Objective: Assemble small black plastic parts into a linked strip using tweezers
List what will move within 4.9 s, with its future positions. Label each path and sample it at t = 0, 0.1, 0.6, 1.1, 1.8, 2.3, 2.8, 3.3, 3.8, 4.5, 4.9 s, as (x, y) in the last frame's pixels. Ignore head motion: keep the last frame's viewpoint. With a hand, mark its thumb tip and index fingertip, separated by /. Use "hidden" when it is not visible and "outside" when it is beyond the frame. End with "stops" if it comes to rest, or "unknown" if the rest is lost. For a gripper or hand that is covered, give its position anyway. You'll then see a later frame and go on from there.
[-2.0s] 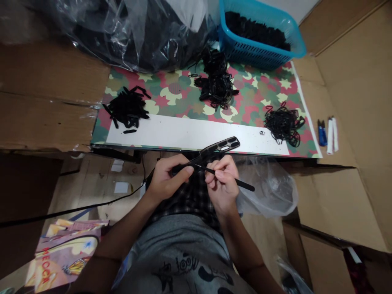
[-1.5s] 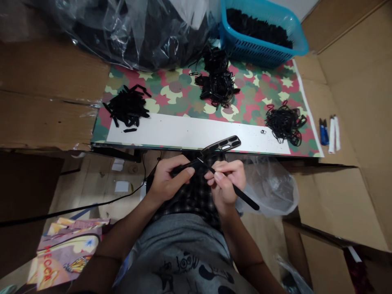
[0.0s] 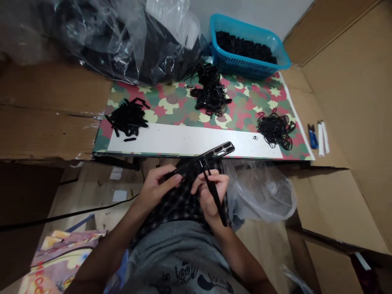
long black plastic housing: (196, 163) (196, 161) (199, 163) (200, 165) (202, 166) (202, 165) (204, 162) (238, 103) (217, 128) (209, 144) (212, 145)
black tweezers: (214, 192) (209, 191) (217, 184) (233, 200) (233, 184) (243, 171) (257, 171) (292, 164) (240, 124) (273, 143) (277, 161)
left hand: (183, 175)/(178, 185) (184, 175)/(179, 186) (191, 175)/(186, 186) (193, 175)/(188, 188) (195, 177)/(187, 190) (199, 173)/(193, 187) (199, 172)/(193, 187) (252, 104)/(234, 131) (225, 134)/(218, 149) (213, 148)/(210, 164) (216, 151)/(206, 171)
right hand: (204, 188)/(210, 180) (198, 186)/(204, 177) (208, 182)/(214, 173) (210, 188)/(213, 191) (215, 180)/(222, 179) (242, 171)/(251, 171) (245, 159)/(247, 160) (275, 146)/(276, 145) (268, 110)/(231, 111) (258, 149)/(255, 137) (238, 160)/(245, 158)

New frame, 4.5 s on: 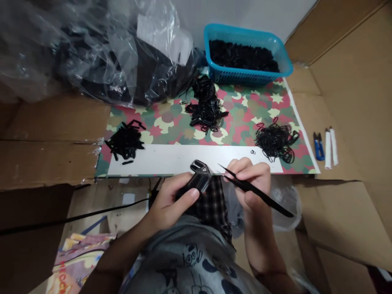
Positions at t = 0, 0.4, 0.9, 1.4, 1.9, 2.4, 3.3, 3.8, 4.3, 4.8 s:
long black plastic housing: (198, 179) (201, 179) (203, 181) (204, 183) (203, 182) (206, 181) (209, 182) (210, 185) (209, 186) (209, 188)
black tweezers: (255, 191) (257, 213) (258, 211) (238, 185) (258, 177) (258, 205) (262, 203) (247, 185) (234, 178) (235, 180)
left hand: (200, 188)/(200, 197) (203, 189)/(195, 205) (204, 191)/(193, 207) (209, 195)/(201, 211) (210, 188)/(204, 204) (212, 188)/(204, 203) (218, 192)/(206, 207) (217, 195)/(204, 210) (218, 195)/(206, 209) (217, 196)/(207, 209)
right hand: (240, 197)/(239, 181) (223, 202)/(227, 206) (223, 203)/(227, 207) (226, 189)/(234, 186) (260, 177)/(266, 179) (232, 198)/(239, 200) (235, 200)/(240, 199) (232, 192)/(239, 188) (229, 184)/(233, 181) (231, 187)/(234, 182)

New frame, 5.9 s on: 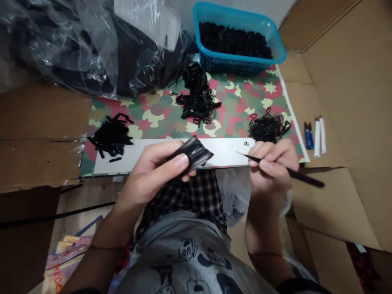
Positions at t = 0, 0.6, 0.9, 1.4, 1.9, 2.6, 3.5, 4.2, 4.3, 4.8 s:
long black plastic housing: (192, 154) (183, 161) (184, 161) (183, 163) (184, 163) (184, 165) (184, 169) (185, 172) stops
black tweezers: (281, 169) (249, 186) (248, 189) (263, 184) (256, 191) hidden (242, 195) (231, 178) (226, 174) (215, 166)
left hand: (193, 157)/(196, 173) (184, 170)/(185, 180) (187, 173)/(187, 182) (187, 173)/(186, 183) (189, 174)/(186, 185) (188, 175)/(188, 184) (185, 181)/(180, 195) (185, 183)/(179, 198) (185, 183)/(182, 197) (188, 180)/(185, 196)
right hand: (256, 160)/(265, 163) (236, 169)/(240, 170) (236, 172)/(235, 173) (243, 171)/(250, 169) (239, 175)/(242, 175) unknown

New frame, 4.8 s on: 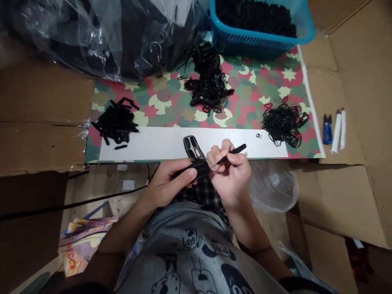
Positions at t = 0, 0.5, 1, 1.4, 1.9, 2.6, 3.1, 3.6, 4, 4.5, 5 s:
black tweezers: (229, 155) (252, 176) (267, 196) (254, 198) (239, 173) (249, 184) (257, 203) (253, 199) (254, 196) (255, 172) (248, 187)
left hand: (198, 170)/(195, 186) (199, 167)/(198, 182) (200, 166)/(199, 180) (201, 168)/(193, 185) (203, 171)/(199, 186) (200, 166)/(207, 175) (201, 169)/(197, 184) (201, 170)/(194, 184) (202, 170)/(195, 185) (202, 169)/(200, 182) (198, 171)/(200, 180)
right hand: (227, 155)/(228, 159) (237, 161)/(239, 162) (242, 183)/(247, 180) (224, 185)/(228, 186) (227, 175)/(232, 176) (236, 168)/(237, 169) (230, 190)/(234, 191) (225, 185)/(228, 188) (224, 183)/(228, 186) (240, 174)/(246, 173) (231, 173)/(233, 174)

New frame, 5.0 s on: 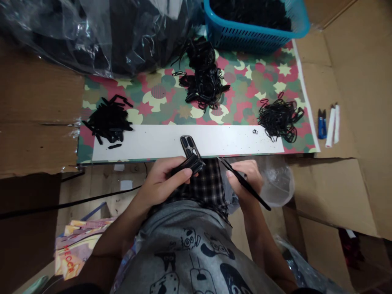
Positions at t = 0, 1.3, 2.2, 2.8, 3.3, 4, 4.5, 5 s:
black tweezers: (245, 183) (275, 172) (245, 190) (236, 189) (230, 174) (244, 173) (245, 190) (229, 168)
left hand: (194, 169)/(196, 178) (200, 176)/(197, 178) (191, 171)/(189, 186) (187, 172)/(180, 189) (187, 176)/(178, 192) (190, 170)/(183, 188) (192, 172)/(182, 188) (193, 174)/(183, 190)
right hand: (228, 170)/(230, 171) (267, 162)/(261, 164) (218, 182)/(222, 184) (208, 182)/(210, 182) (208, 175)/(210, 172) (227, 172)/(232, 173) (216, 184)/(217, 183) (218, 173)/(223, 171)

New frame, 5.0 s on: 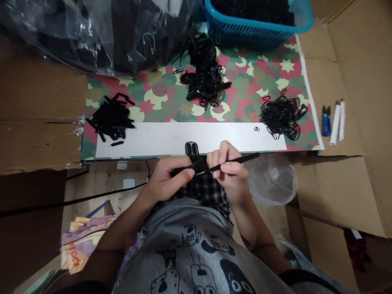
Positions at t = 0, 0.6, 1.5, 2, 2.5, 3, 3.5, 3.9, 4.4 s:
long black plastic housing: (195, 163) (195, 163) (195, 166) (194, 162) (167, 144) (180, 148) (176, 144) (172, 146) (174, 149)
black tweezers: (230, 164) (245, 148) (240, 149) (241, 140) (250, 123) (255, 96) (255, 102) (245, 166) (241, 171)
left hand: (194, 170)/(184, 185) (197, 168)/(188, 184) (197, 170)/(186, 186) (195, 165)/(183, 184) (168, 144)/(167, 158) (186, 148)/(178, 166) (178, 143)/(176, 156) (173, 146)/(172, 162) (174, 149)/(169, 169)
right hand: (218, 168)/(223, 167) (253, 137)/(241, 135) (254, 141)/(233, 128) (259, 128)/(239, 120) (251, 96)/(246, 94) (261, 71)/(251, 70) (257, 65)/(248, 70) (206, 152)/(211, 148) (201, 160)/(201, 156)

